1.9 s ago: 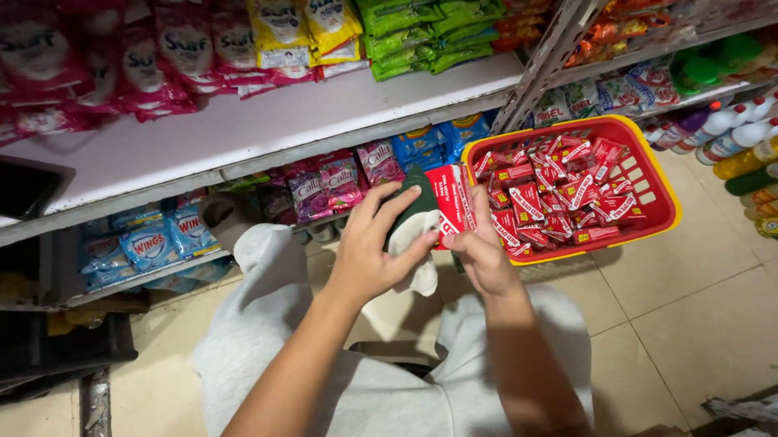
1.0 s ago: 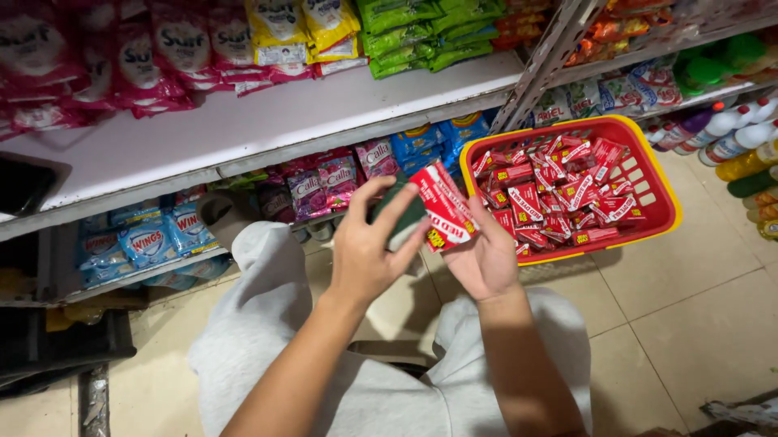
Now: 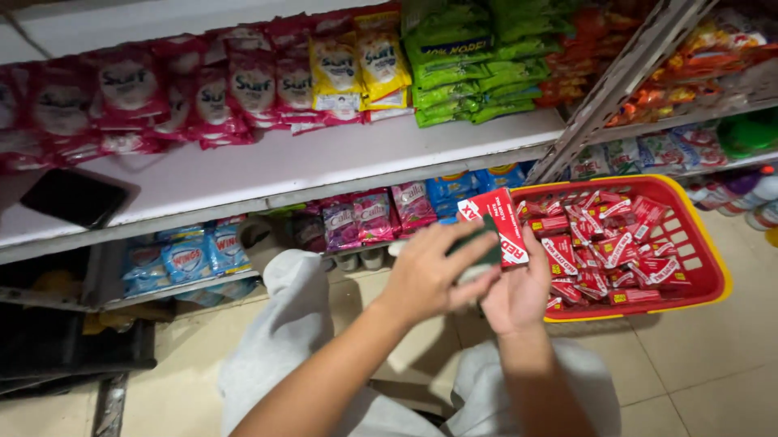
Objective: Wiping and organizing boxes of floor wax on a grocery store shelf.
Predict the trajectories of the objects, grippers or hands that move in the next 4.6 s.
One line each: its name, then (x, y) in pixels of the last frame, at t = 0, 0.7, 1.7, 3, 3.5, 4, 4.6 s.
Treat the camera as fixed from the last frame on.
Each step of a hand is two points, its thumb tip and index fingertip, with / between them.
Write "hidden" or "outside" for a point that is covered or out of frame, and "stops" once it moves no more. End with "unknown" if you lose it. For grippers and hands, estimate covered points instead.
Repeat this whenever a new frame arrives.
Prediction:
red floor wax box: (495, 228) (495, 229) (426, 235) (456, 245) (476, 261) (456, 238) (461, 256)
green and white wiping cloth: (470, 248) (467, 248) (370, 239) (413, 242) (440, 237) (439, 265) (425, 241)
left hand: (494, 272)/(497, 235) (491, 271)/(490, 234) (398, 252)/(394, 222) (439, 257)/(435, 224) (459, 249)/(462, 218) (453, 295)/(466, 256) (446, 258)/(449, 226)
right hand: (535, 226)/(504, 219) (536, 231)/(503, 220) (452, 229)/(429, 215) (485, 242)/(458, 235) (508, 262)/(480, 249) (496, 250)/(464, 246) (484, 260)/(457, 244)

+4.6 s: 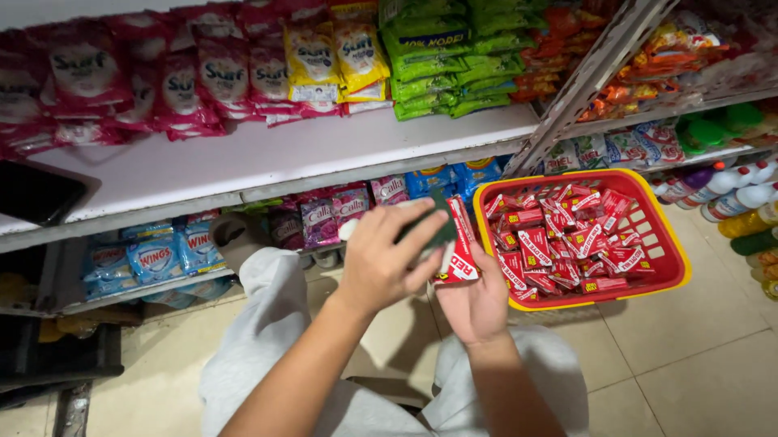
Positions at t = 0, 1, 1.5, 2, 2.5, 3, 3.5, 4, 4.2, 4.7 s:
red floor wax box: (456, 244) (453, 238) (454, 223) (454, 227) (450, 226) (450, 235) (448, 232) (453, 240) (450, 225) (447, 231)
green and white wiping cloth: (424, 228) (425, 242) (447, 262) (451, 267) (456, 278) (443, 269) (445, 276) (425, 258) (446, 277) (444, 276)
left hand: (445, 245)/(448, 213) (450, 257)/(451, 224) (467, 294)/(479, 256) (476, 293)/(480, 261) (484, 312)/(489, 280) (472, 295)/(474, 262) (473, 304)/(479, 270) (453, 276)/(452, 242) (474, 302)/(480, 269) (471, 304)/(479, 272)
right hand: (478, 247)/(452, 232) (485, 244)/(452, 228) (502, 237)/(464, 225) (505, 247)/(472, 238) (496, 247)/(468, 239) (481, 258)/(452, 220) (490, 251)/(478, 203) (478, 254)/(462, 204) (488, 253)/(470, 216) (482, 250)/(461, 214)

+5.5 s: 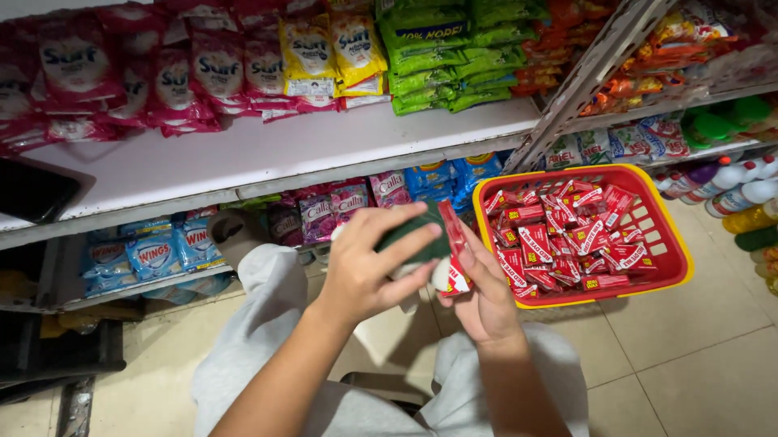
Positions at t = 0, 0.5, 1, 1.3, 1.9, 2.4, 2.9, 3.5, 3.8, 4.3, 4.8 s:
red floor wax box: (453, 249) (456, 258) (453, 252) (444, 218) (438, 217) (453, 239) (462, 235) (455, 227) (454, 243) stops
green and white wiping cloth: (411, 242) (413, 247) (408, 241) (440, 261) (437, 257) (407, 231) (442, 253) (447, 253) (415, 231) stops
left hand: (436, 261)/(440, 229) (437, 276)/(444, 243) (434, 264)/(437, 231) (464, 287)/(471, 255) (460, 275)/(460, 242) (430, 237)/(428, 208) (467, 278)/(472, 246) (470, 281)/(476, 246) (448, 248)/(442, 214) (438, 245)/(433, 213) (440, 245)/(435, 212)
right hand: (469, 253)/(448, 215) (470, 258)/(450, 215) (463, 254)/(444, 213) (477, 242)/(462, 209) (472, 237)/(453, 215) (484, 241)/(467, 195) (509, 231)/(474, 199) (505, 240)/(470, 219) (487, 240)/(453, 214) (490, 246)/(451, 215) (498, 236)/(451, 205)

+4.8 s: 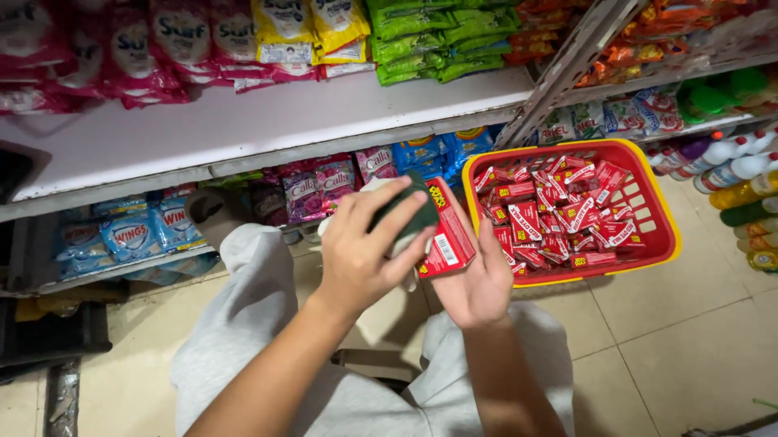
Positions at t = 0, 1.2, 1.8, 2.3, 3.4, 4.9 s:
red floor wax box: (445, 229) (444, 230) (443, 250) (439, 209) (448, 207) (436, 224)
green and white wiping cloth: (402, 214) (395, 215) (403, 223) (429, 238) (438, 244) (397, 207)
left hand: (431, 227)/(426, 193) (424, 223)/(416, 190) (428, 230)/(424, 199) (452, 259)/(453, 230) (462, 271)/(464, 241) (425, 221)/(422, 187)
right hand: (490, 218)/(443, 185) (469, 221)/(443, 194) (455, 239)/(426, 195) (469, 220)/(460, 184) (474, 221)/(474, 189) (459, 221)/(440, 183)

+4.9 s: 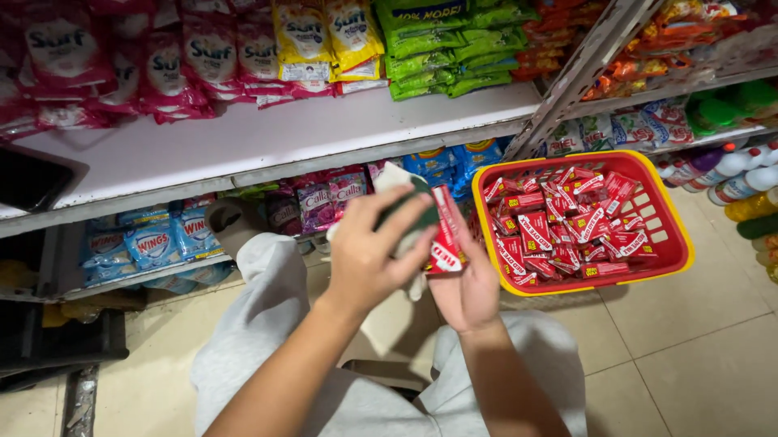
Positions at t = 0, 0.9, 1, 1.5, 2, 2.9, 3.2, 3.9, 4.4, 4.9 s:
red floor wax box: (445, 232) (449, 248) (443, 247) (445, 245) (450, 223) (460, 223) (456, 217) (451, 225) (454, 239) (455, 220)
green and white wiping cloth: (406, 215) (415, 220) (409, 218) (411, 212) (413, 215) (418, 217) (423, 215) (414, 214) (421, 221) (435, 227)
left hand: (433, 229)/(430, 196) (444, 238)/(443, 207) (438, 230)/(436, 201) (439, 226)/(436, 194) (441, 236)/(439, 203) (449, 238)/(445, 207) (448, 242)/(450, 205) (443, 237)/(442, 202) (451, 245)/(450, 213) (462, 257)/(464, 222)
right hand: (467, 229)/(448, 193) (473, 234)/(437, 186) (458, 236)/(429, 193) (480, 232)/(439, 187) (461, 224)/(449, 187) (479, 223)/(476, 185) (482, 220)/(469, 189) (487, 219)/(448, 191) (485, 228)/(443, 197) (510, 228)/(450, 190)

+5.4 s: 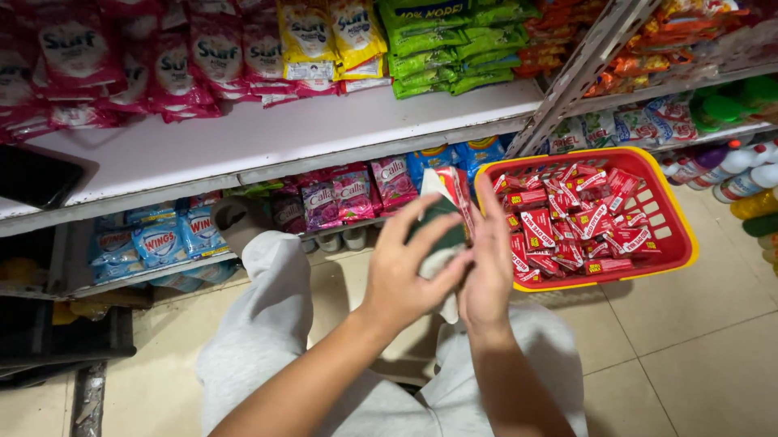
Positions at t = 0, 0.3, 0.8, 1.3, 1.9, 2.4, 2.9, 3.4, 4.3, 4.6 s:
red floor wax box: (455, 198) (461, 207) (450, 220) (442, 201) (456, 236) (458, 239) (452, 247) (444, 246) (457, 218) (441, 227)
green and white wiping cloth: (436, 233) (435, 240) (406, 216) (437, 239) (403, 253) (412, 253) (400, 245) (394, 242) (431, 233) (410, 227)
left hand: (469, 252)/(461, 213) (462, 248)/(453, 216) (441, 238)/(436, 196) (465, 270)/(464, 231) (428, 257)/(436, 226) (435, 264)/(442, 235) (424, 243)/(430, 216) (413, 228)/(418, 205) (457, 262)/(459, 234) (432, 231)/(430, 205)
right hand: (485, 226)/(483, 183) (471, 227)/(481, 190) (476, 242)/(473, 182) (484, 226)/(470, 178) (441, 262)/(454, 203) (437, 274)/(457, 208) (431, 277)/(453, 215) (429, 278)/(450, 215) (469, 221)/(459, 194) (456, 236)/(450, 195)

